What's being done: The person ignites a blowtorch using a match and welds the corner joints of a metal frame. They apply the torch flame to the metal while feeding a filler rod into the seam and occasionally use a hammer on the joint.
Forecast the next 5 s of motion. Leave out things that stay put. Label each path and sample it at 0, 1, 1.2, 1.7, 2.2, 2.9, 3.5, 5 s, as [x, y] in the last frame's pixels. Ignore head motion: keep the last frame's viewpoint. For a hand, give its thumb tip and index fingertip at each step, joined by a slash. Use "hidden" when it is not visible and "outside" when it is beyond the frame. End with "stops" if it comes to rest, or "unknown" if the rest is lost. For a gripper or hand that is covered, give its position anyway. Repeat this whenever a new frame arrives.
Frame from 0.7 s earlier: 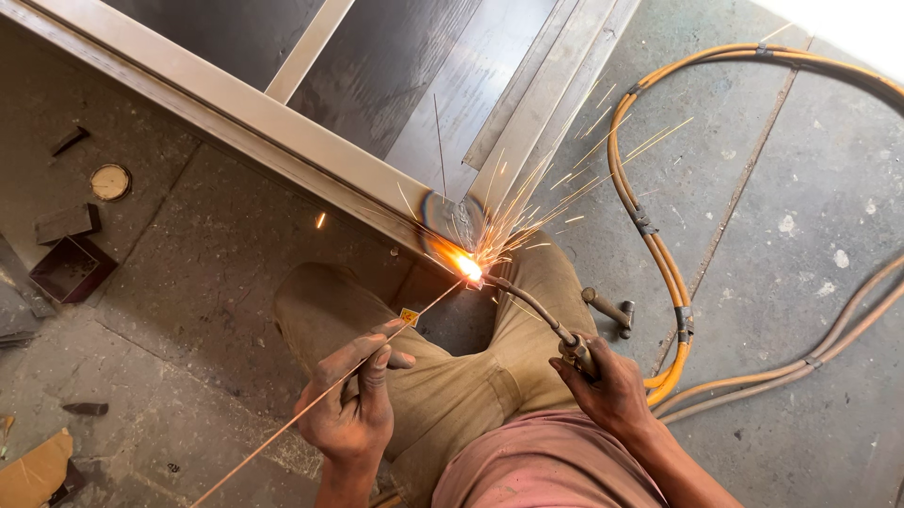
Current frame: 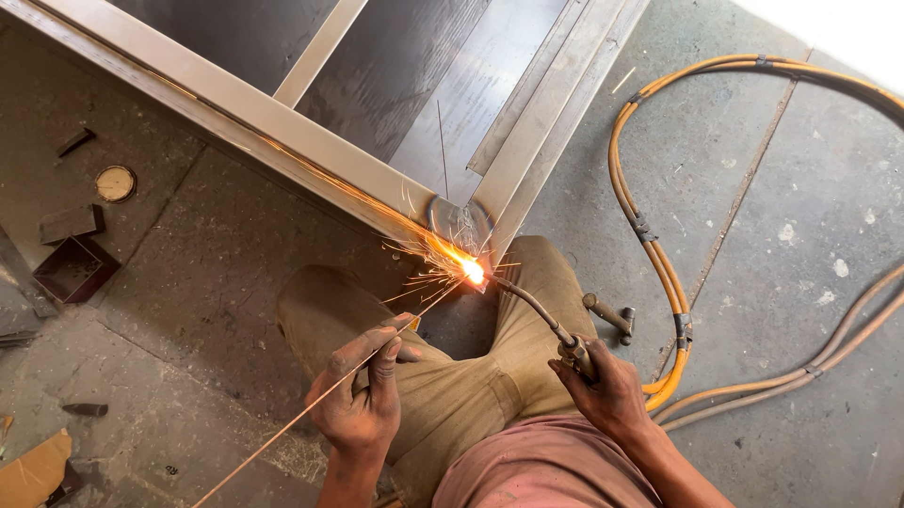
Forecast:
left hand: [393, 341]/[384, 329] [376, 363]/[361, 350] [373, 361]/[360, 351] [374, 355]/[361, 342] [375, 354]/[362, 341] [381, 352]/[369, 341] [358, 365]/[343, 356] [350, 378]/[332, 369]

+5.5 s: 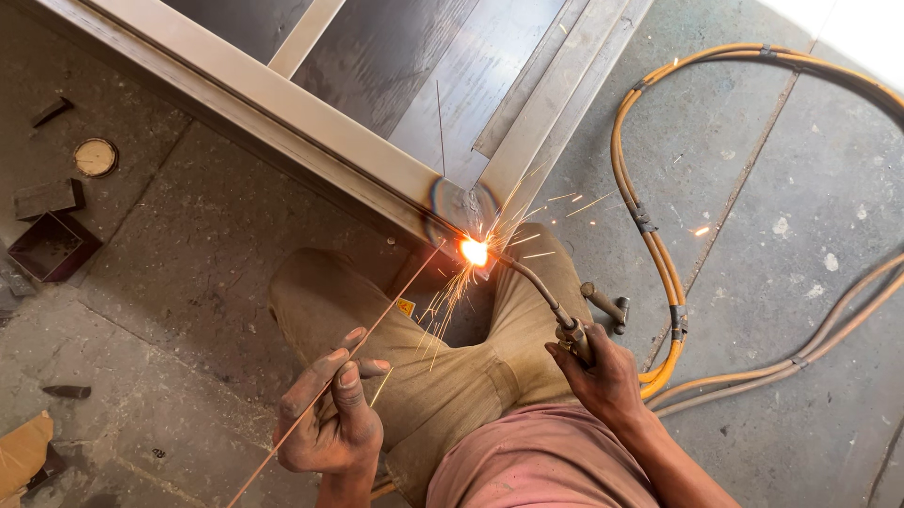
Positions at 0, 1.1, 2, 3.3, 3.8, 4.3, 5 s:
brass gas welding torch: [572, 333] [580, 356] [578, 350] [583, 350] [558, 303] [325, 429] [339, 424]
thin copper filler rod: [336, 375] [366, 394] [369, 390] [344, 488] [391, 446] [431, 410] [402, 452]
small hammer: [605, 303] [605, 303] [605, 303] [605, 303] [605, 303] [603, 301] [563, 245]
left hand: [348, 365]/[332, 356] [345, 439]/[337, 412] [355, 417]/[346, 396] [397, 424]/[398, 401] [587, 331]/[597, 309] [442, 396]/[468, 349] [424, 409]/[451, 368]
right hand: [546, 346]/[567, 327] [558, 368]/[578, 339] [552, 363]/[572, 335] [559, 363]/[580, 333] [575, 329]/[594, 300] [609, 253]/[578, 268] [592, 305]/[565, 248]

